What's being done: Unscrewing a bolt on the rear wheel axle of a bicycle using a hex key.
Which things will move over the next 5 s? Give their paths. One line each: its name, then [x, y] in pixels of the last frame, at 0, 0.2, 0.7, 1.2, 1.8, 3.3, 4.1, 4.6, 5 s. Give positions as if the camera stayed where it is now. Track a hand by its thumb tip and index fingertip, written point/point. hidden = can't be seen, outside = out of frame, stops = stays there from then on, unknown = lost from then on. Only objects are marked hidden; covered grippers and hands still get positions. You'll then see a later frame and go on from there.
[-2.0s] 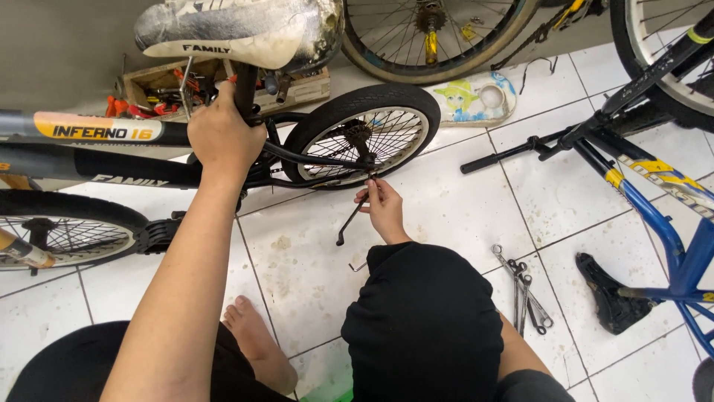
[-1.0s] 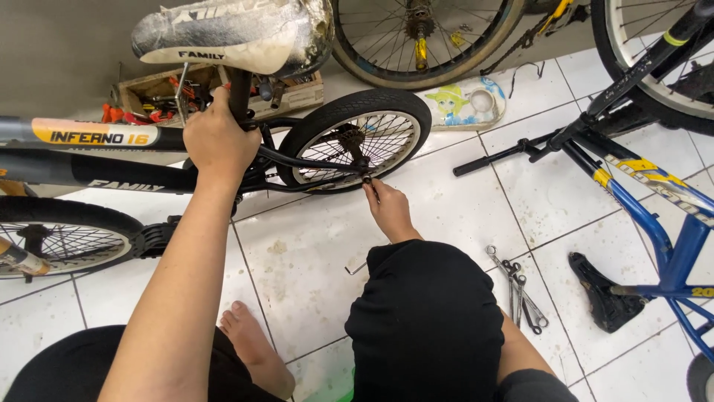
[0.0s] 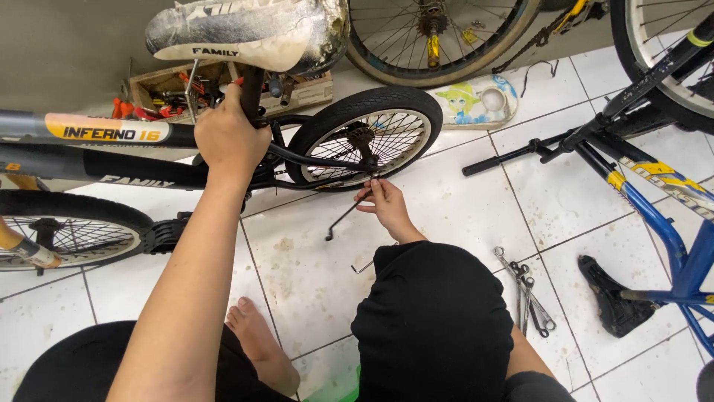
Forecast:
dark offset ring wrench: [349, 210] [361, 208] [422, 181] [383, 211] [344, 215] [356, 221] [353, 219] [347, 217] [368, 211]
right hand: [376, 180]/[367, 185] [373, 180]/[368, 187] [377, 185]/[380, 179] [386, 186]/[377, 190] [376, 182]/[361, 189] [377, 188]/[369, 190] [379, 184]/[364, 193] [377, 190]/[357, 185] [374, 189]/[360, 199]

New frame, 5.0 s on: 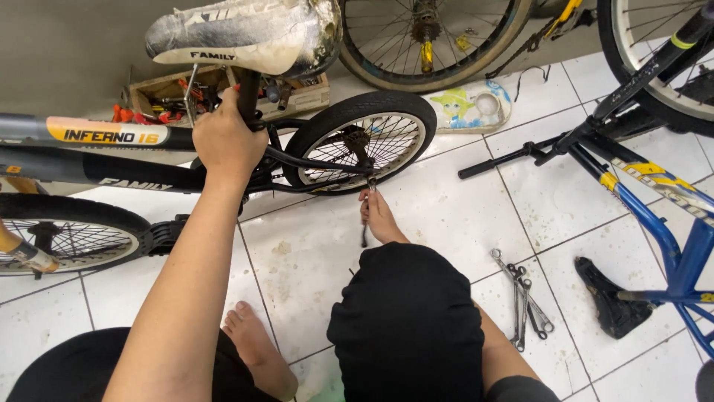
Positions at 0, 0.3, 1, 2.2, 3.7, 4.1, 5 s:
dark offset ring wrench: [367, 212] [413, 192] [383, 206] [396, 206] [386, 201] [398, 193] [397, 206]
right hand: [372, 190]/[359, 200] [379, 191]/[384, 192] [382, 194]/[373, 210] [391, 195]/[389, 215] [379, 191]/[373, 203] [385, 188]/[392, 195] [389, 200]/[386, 204]

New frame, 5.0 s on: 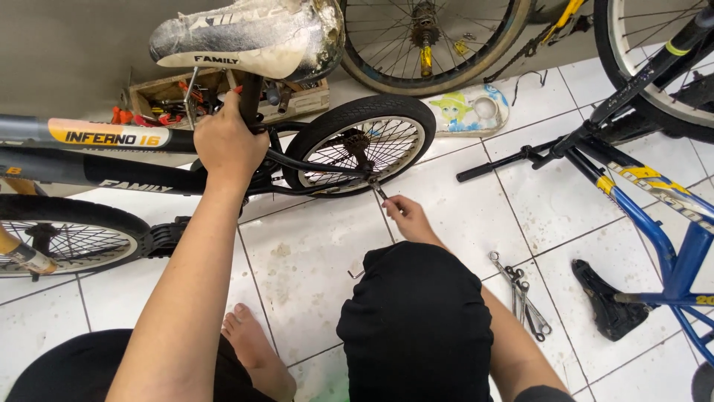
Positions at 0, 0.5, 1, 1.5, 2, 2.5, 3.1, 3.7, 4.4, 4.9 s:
dark offset ring wrench: [394, 208] [375, 217] [377, 217] [389, 205] [414, 164] [405, 203] [375, 220] [382, 209] [415, 162] [400, 208]
right hand: [385, 202]/[383, 206] [376, 210]/[369, 214] [375, 206]/[368, 211] [382, 199]/[379, 202] [394, 175]/[406, 166] [404, 206]/[400, 203] [377, 220]/[371, 220] [378, 206]/[373, 207] [401, 173]/[407, 168] [405, 211]/[401, 209]

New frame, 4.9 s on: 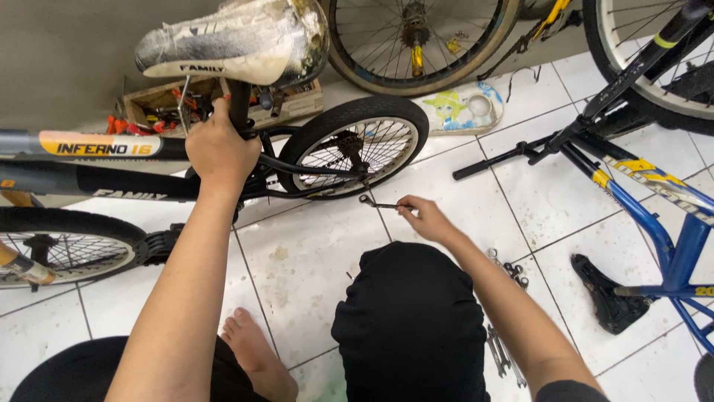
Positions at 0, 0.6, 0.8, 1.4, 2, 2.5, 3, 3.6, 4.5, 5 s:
dark offset ring wrench: [396, 207] [378, 212] [376, 211] [387, 205] [407, 161] [404, 193] [379, 211] [379, 209] [408, 182] [410, 170]
right hand: [400, 209]/[397, 208] [380, 217]/[373, 220] [378, 208]/[372, 215] [382, 198]/[378, 202] [394, 168]/[402, 162] [406, 195]/[408, 193] [387, 214]/[382, 220] [379, 208]/[374, 212] [407, 180]/[411, 178] [413, 173]/[415, 170]

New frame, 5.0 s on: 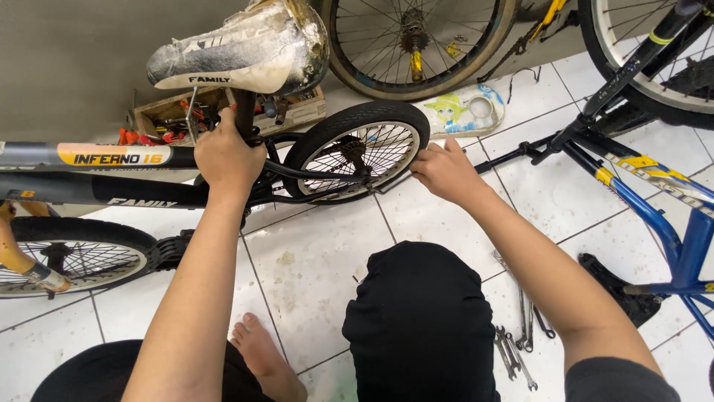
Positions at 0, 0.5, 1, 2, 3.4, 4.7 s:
dark offset ring wrench: [411, 171] [395, 216] [382, 215] [398, 196] [383, 212] [410, 179]
right hand: [414, 174]/[416, 170] [401, 224]/[396, 219] [385, 222]/[381, 224] [393, 197]/[393, 193] [383, 213]/[381, 215] [413, 182]/[415, 175]

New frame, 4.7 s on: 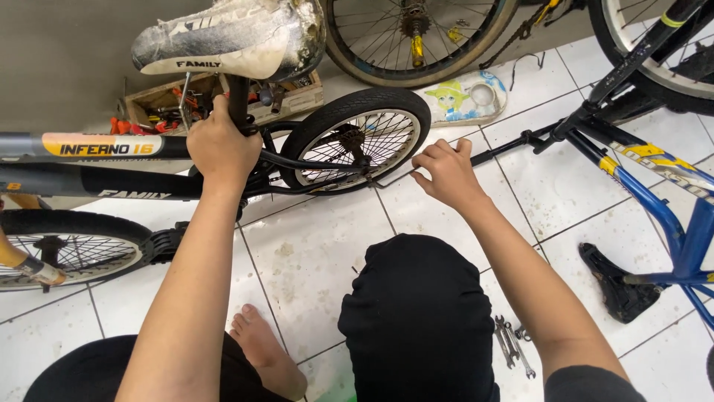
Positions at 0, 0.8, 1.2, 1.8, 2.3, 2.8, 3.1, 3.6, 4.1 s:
dark offset ring wrench: [411, 171] [400, 194] [410, 173] [390, 155] [364, 195] [373, 202] [377, 199] [374, 194] [400, 188]
left hand: [238, 128]/[231, 112] [235, 126]/[229, 112] [236, 126]/[229, 111] [262, 146]/[236, 108] [267, 139]/[237, 110] [252, 141]/[228, 119] [267, 142]/[233, 114] [275, 157]/[235, 123] [276, 141]/[240, 122]
right hand: [414, 174]/[416, 167] [402, 199]/[410, 197] [412, 174]/[422, 168] [392, 154]/[402, 141] [368, 198]/[360, 201] [378, 202]/[367, 220] [381, 201]/[369, 219] [378, 193]/[367, 208] [385, 181]/[394, 192]

